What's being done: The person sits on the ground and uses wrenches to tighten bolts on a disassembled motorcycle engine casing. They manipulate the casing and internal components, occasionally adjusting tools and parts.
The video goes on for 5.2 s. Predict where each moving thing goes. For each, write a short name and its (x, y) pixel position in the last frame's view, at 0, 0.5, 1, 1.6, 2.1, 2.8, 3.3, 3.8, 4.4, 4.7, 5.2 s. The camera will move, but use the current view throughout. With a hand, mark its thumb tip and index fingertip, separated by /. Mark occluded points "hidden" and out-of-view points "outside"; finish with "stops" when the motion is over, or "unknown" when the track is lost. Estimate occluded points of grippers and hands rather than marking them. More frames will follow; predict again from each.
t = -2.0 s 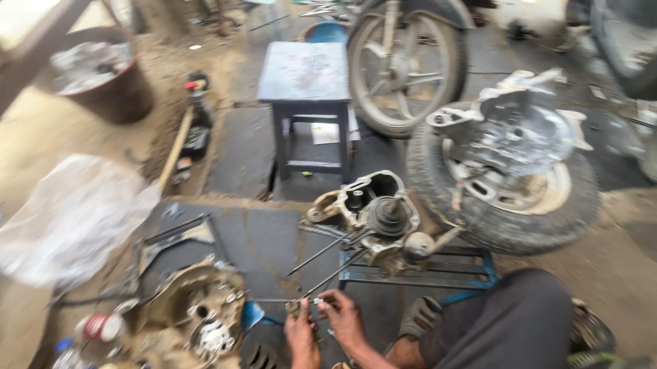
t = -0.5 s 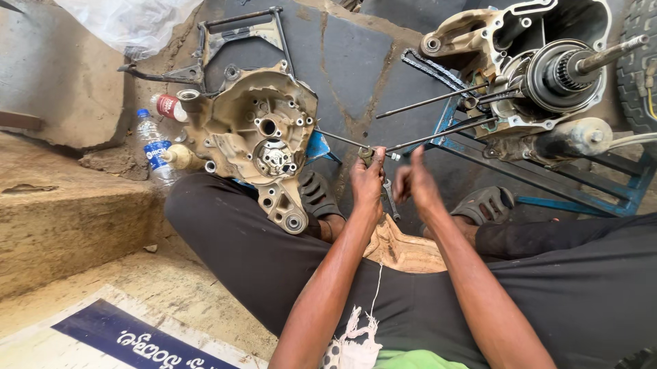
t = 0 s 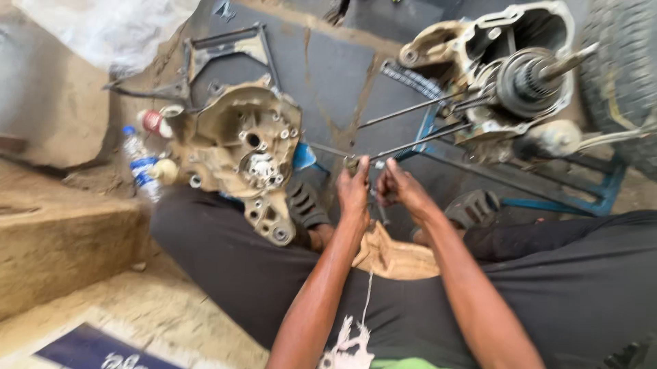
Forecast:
brass-colored open-end wrench: (352, 168) (352, 169) (352, 169) (352, 169) (352, 169) (343, 190) (339, 182) (367, 186) (370, 181) stops
small silver wrench: (381, 208) (381, 208) (381, 208) (381, 208) (381, 208) (381, 208) (379, 197) (377, 184) (405, 182) (399, 179) (393, 178)
left hand: (367, 156)/(366, 162) (366, 156)/(367, 163) (366, 156)/(368, 163) (366, 157)/(367, 165) (365, 157)/(368, 164) (337, 174)/(342, 173) (333, 168)/(339, 167) (369, 189)/(368, 176) (376, 182)/(374, 168) stops
right hand: (389, 156)/(379, 182) (383, 151)/(379, 172) (379, 159)/(379, 173) (380, 150)/(379, 177) (382, 154)/(378, 171) (377, 171)/(385, 162) (362, 167)/(371, 161) (365, 161)/(369, 158) (411, 183)/(394, 193) (403, 179)/(387, 186) (398, 180)/(382, 186)

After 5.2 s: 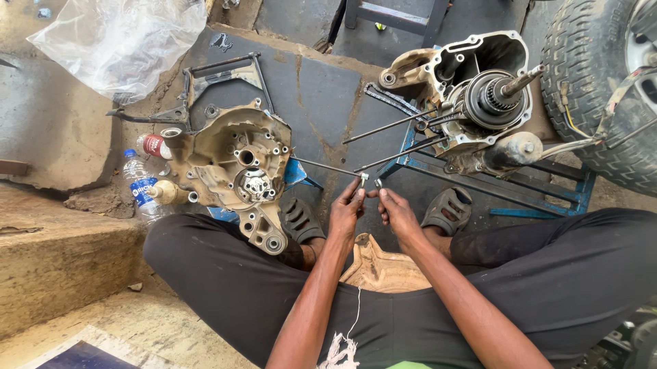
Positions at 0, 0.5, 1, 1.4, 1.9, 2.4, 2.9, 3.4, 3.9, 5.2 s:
small silver wrench: (381, 191) (382, 185) (379, 188) (374, 184) (370, 183) stops
left hand: (364, 190)/(360, 176) (367, 186)/(365, 169) (367, 181)/(367, 168) (364, 181)/(364, 167) (365, 179)/(363, 161) (363, 178)/(369, 174) (363, 175)/(366, 171) (360, 172)/(366, 177) (359, 171)/(363, 182) (360, 174)/(367, 186)
right hand: (382, 190)/(368, 197) (382, 186)/(369, 189) (377, 187)/(367, 185) (366, 183)/(360, 179) (367, 180)/(359, 182) (368, 181)/(361, 188) (369, 176)/(363, 185) stops

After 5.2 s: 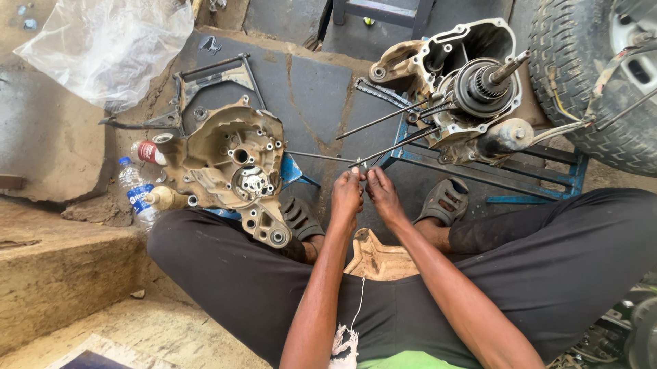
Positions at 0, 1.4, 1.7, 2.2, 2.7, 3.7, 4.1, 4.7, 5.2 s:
tan engine casing half with long stud: (230, 165) (230, 165) (230, 165) (230, 165) (230, 165) (230, 165) (230, 165) (230, 165) (244, 164)
brass-colored open-end wrench: (357, 172) (359, 175) (360, 174) (359, 175) (360, 176) (360, 177) (359, 178) (361, 177) (362, 208)
small silver wrench: (366, 173) (364, 175) (365, 174) (373, 186) (364, 177) (364, 177) (363, 179) (367, 177) (375, 195)
small silver nut: (360, 161) (361, 162) (363, 164) (361, 165) (361, 165) (362, 165) (361, 164) (364, 167) (360, 194)
left hand: (354, 169)/(362, 181) (354, 173)/(356, 186) (357, 174)/(358, 183) (354, 175)/(359, 187) (353, 172)/(358, 183) (354, 173)/(356, 183) (353, 174)/(357, 184) (360, 176)/(363, 183) (369, 208)/(373, 217)

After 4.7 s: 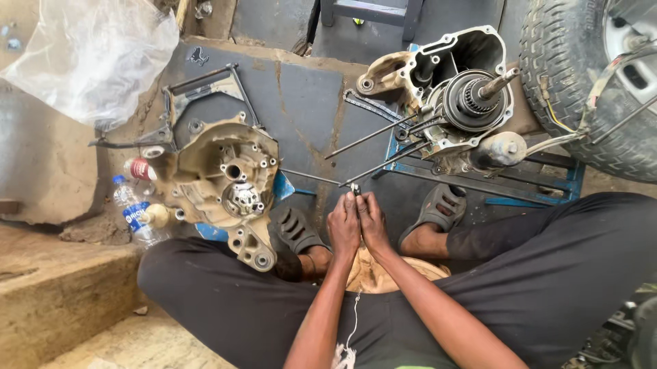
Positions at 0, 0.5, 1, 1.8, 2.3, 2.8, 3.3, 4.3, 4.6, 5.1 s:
tan engine casing half with long stud: (226, 180) (235, 184) (228, 187) (228, 187) (233, 214) (234, 221) (223, 244) (231, 240) (234, 245) (227, 232)
brass-colored open-end wrench: (353, 195) (356, 225) (275, 237) (107, 262) (204, 288) (169, 152) (149, 179) (235, 139) (251, 140) (237, 134)
small silver wrench: (358, 195) (367, 213) (336, 196) (347, 187) (357, 170) (357, 178) (356, 197) (341, 192) (345, 200) (340, 187)
small silver nut: (354, 187) (353, 212) hidden hidden hidden hidden (342, 186) (337, 181) (342, 189) (339, 178)
left hand: (352, 195)/(356, 200) (363, 225)/(368, 233) (372, 233)/(378, 240) (89, 253)/(112, 250) (200, 277)/(218, 265) (168, 165)/(170, 180) (154, 186)/(149, 199) (242, 153)/(230, 162) (250, 151)/(237, 160) (238, 143)/(225, 152)
right hand: (359, 190)/(359, 197) (367, 187)/(359, 203) (323, 206)/(330, 206) (331, 192)/(332, 194) (338, 177)/(338, 179) (338, 188)/(336, 186) (350, 201)/(349, 206) (334, 193)/(342, 197) (340, 202)/(347, 202) (327, 177)/(331, 176)

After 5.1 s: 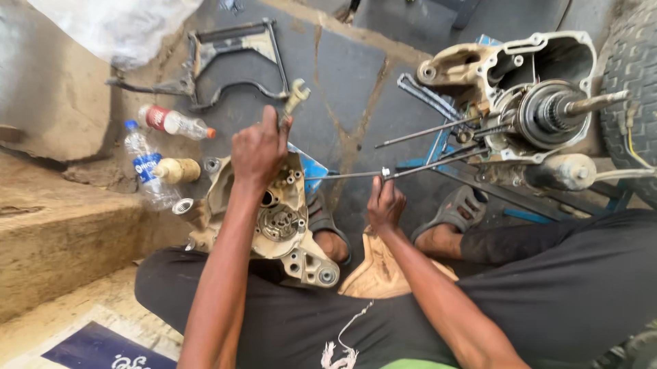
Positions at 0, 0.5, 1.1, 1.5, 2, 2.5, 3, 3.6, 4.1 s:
tan engine casing half with long stud: (262, 209) (261, 222) (255, 229) (256, 224) (252, 220) (256, 209) (259, 215) (255, 232) (256, 233)
brass-colored open-end wrench: (291, 107) (287, 116) (283, 114) (283, 113) (285, 105) (288, 110) (299, 112) (316, 133) (318, 137)
small silver wrench: (385, 181) (404, 184) (403, 186) (395, 183) (388, 198) (353, 171) (378, 175) (422, 211) (411, 205)
small silver nut: (386, 172) (385, 175) (385, 175) (385, 176) (383, 179) (386, 174) (387, 186) (391, 214) (393, 214)
left hand: (290, 118)/(273, 124) (288, 127)/(271, 132) (281, 128)/(266, 135) (283, 127)/(267, 131) (285, 119)/(269, 122) (289, 121)/(272, 127) (297, 126)/(280, 131) (311, 145)/(293, 145) (315, 148)/(295, 148)
right hand: (374, 169)/(376, 168) (385, 180)/(393, 198) (398, 203)/(406, 201) (394, 203)/(401, 193) (364, 195)/(370, 207) (341, 176)/(356, 167) (350, 156)/(360, 149) (420, 224)/(419, 231) (412, 206)/(416, 216)

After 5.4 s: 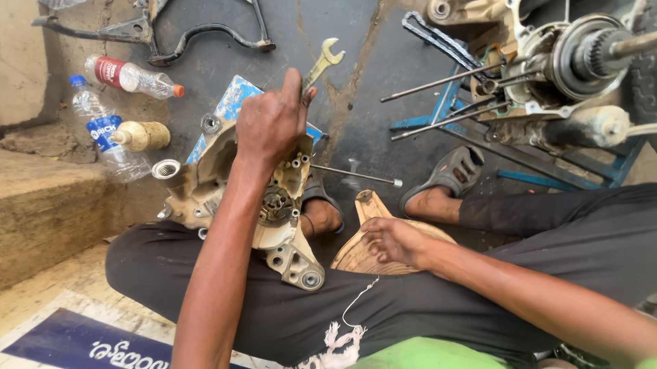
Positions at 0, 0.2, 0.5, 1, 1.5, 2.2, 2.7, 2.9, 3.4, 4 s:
tan engine casing half with long stud: (251, 191) (252, 193) (252, 196) (263, 214) (263, 214) (252, 201) (254, 198) (255, 198) (255, 200) (250, 203)
brass-colored open-end wrench: (317, 70) (317, 74) (322, 76) (440, 254) (424, 227) (406, 215) (403, 216) (391, 212) (424, 152) (406, 215)
left hand: (314, 87)/(292, 91) (315, 91)/(293, 92) (321, 93)/(294, 97) (438, 262)/(442, 276) (323, 149)/(306, 143) (323, 155)/(284, 116) (321, 154)/(275, 123) (322, 155)/(278, 125) (322, 156)/(276, 124) (319, 157)/(272, 127)
right hand: (368, 227)/(365, 231) (387, 213)/(387, 215) (406, 204)/(414, 202) (455, 266)/(418, 256) (425, 216)/(415, 226) (401, 197)/(397, 212) (402, 231)/(398, 227) (380, 228)/(384, 224) (424, 153)/(424, 144) (409, 222)/(394, 228)

